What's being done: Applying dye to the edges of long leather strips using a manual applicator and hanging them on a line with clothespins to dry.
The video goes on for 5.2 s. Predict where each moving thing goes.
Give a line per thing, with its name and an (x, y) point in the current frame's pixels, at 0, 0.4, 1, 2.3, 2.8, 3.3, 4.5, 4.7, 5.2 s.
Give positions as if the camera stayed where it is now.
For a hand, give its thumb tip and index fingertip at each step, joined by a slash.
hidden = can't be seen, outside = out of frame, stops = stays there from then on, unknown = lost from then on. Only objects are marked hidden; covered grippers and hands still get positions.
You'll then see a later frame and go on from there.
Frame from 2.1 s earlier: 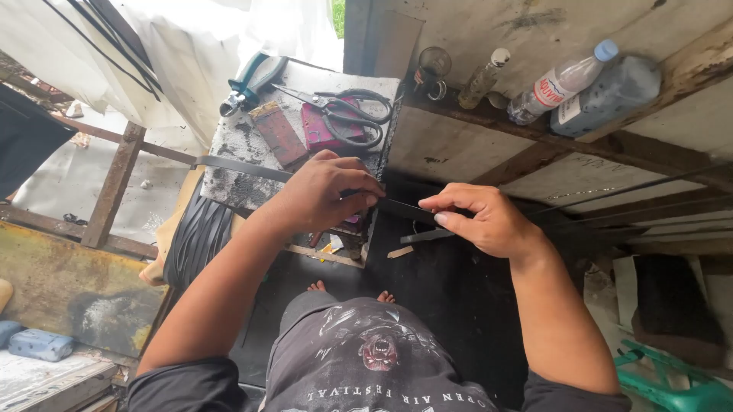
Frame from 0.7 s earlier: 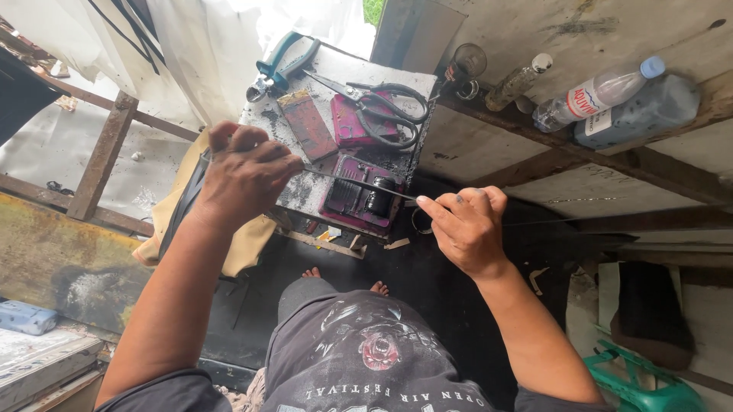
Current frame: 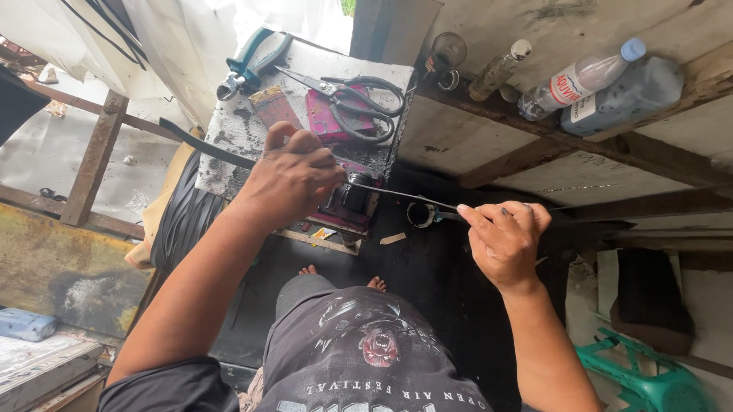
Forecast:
long black leather strip: (384, 191) (383, 187) (400, 197) (290, 173) (327, 181) (371, 192) (413, 208) (412, 208) (351, 181)
left hand: (335, 181)/(335, 183) (356, 182)/(356, 180) (387, 189)/(391, 184) (243, 162)/(246, 160) (282, 167)/(282, 167) (326, 180)/(328, 181) (384, 194)/(388, 187) (386, 195)/(392, 187) (274, 165)/(279, 160)
right hand: (481, 217)/(461, 213) (489, 219)/(477, 213) (470, 214)/(451, 210) (401, 195)/(382, 189) (437, 205)/(417, 203) (481, 218)/(463, 217) (473, 216)/(456, 210) (457, 220)/(442, 210) (440, 203)/(424, 198)

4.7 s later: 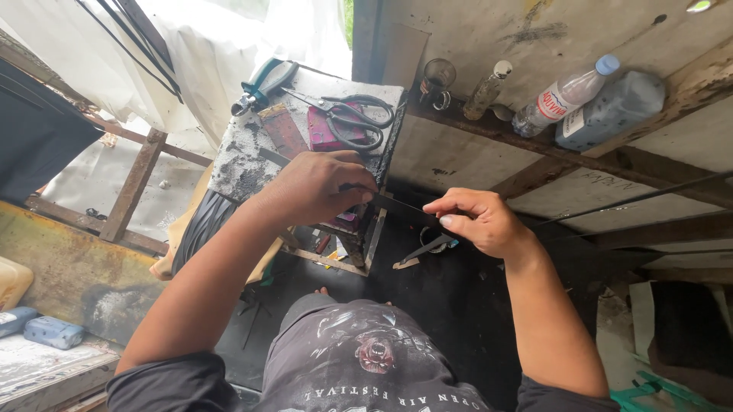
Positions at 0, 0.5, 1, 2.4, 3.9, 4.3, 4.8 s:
long black leather strip: (399, 206) (343, 182) (325, 180) (410, 206) (361, 183) (354, 182) (374, 190)
left hand: (371, 192)/(378, 185) (276, 167)/(280, 164) (262, 163)/(261, 165) (348, 192)/(348, 192) (297, 170)/(300, 170) (287, 164)/(281, 167) (302, 174)/(301, 176)
right hand: (442, 220)/(429, 210) (425, 203)/(410, 198) (402, 200)/(381, 192) (486, 229)/(470, 224) (428, 202)/(418, 195) (413, 197)/(396, 192) (435, 202)/(418, 200)

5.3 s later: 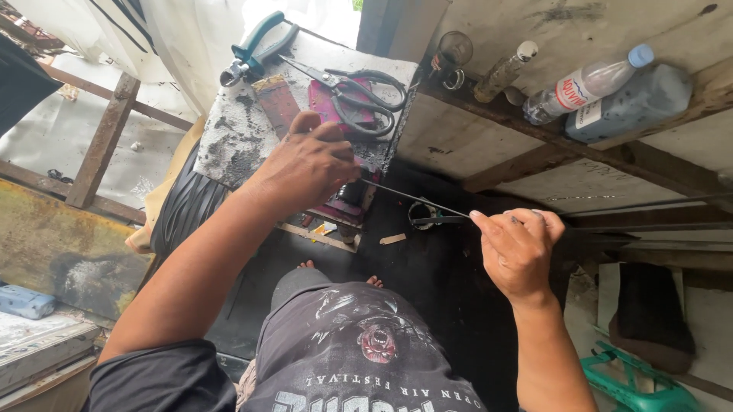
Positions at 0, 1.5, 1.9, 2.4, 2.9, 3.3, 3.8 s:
long black leather strip: (429, 203) (486, 221) (461, 215) (463, 212) (499, 232) (513, 256) (532, 258)
left hand: (345, 179)/(349, 180) (371, 161)/(370, 170) (355, 159)/(355, 166) (361, 166)/(357, 172) (378, 200)/(376, 200) (404, 211)/(403, 210) (450, 209)/(448, 212)
right hand: (492, 222)/(474, 217) (517, 233)/(509, 233) (491, 223)/(481, 224) (492, 223)/(484, 221) (527, 247)/(520, 243) (557, 266)/(543, 264) (558, 264)/(528, 260)

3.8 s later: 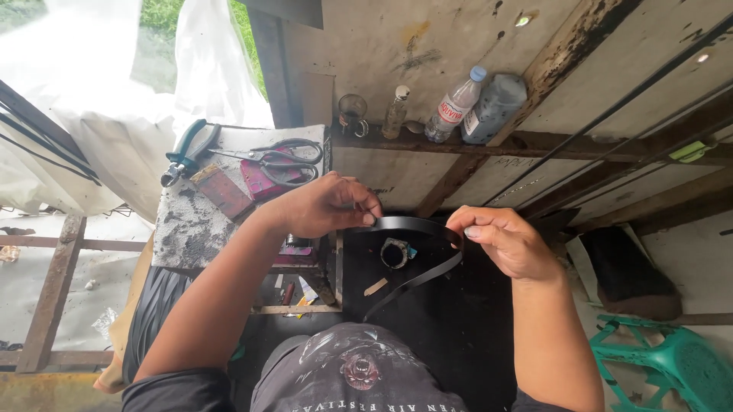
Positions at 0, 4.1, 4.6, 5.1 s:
long black leather strip: (449, 236) outside outside outside
right hand: (470, 233)/(450, 240) outside outside outside

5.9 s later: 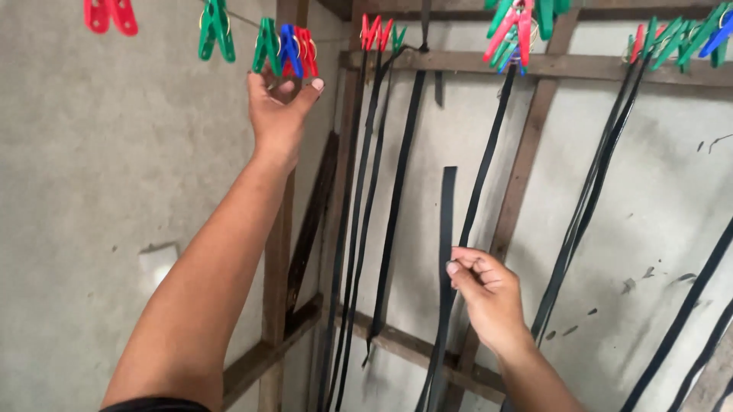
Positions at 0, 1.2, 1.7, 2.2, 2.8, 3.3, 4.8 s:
long black leather strip: (443, 320) (398, 231) (393, 217) (388, 207) (391, 202) (387, 202) (339, 195)
red plastic clothespin: (310, 54) (328, 41) (333, 43) (335, 47) (337, 52) (336, 50) (341, 44)
left hand: (315, 82)/(280, 67) (310, 43)/(326, 17) (334, 55)/(342, 22) (331, 41)/(339, 30) (340, 45)/(338, 35) (339, 43)/(338, 34) (351, 31)/(359, 29)
right hand: (452, 266)/(452, 252) (400, 195)/(398, 184) (395, 182)/(391, 169) (387, 169)/(383, 154) (387, 157)/(383, 143) (382, 150)/(379, 136) (350, 226)/(338, 213)

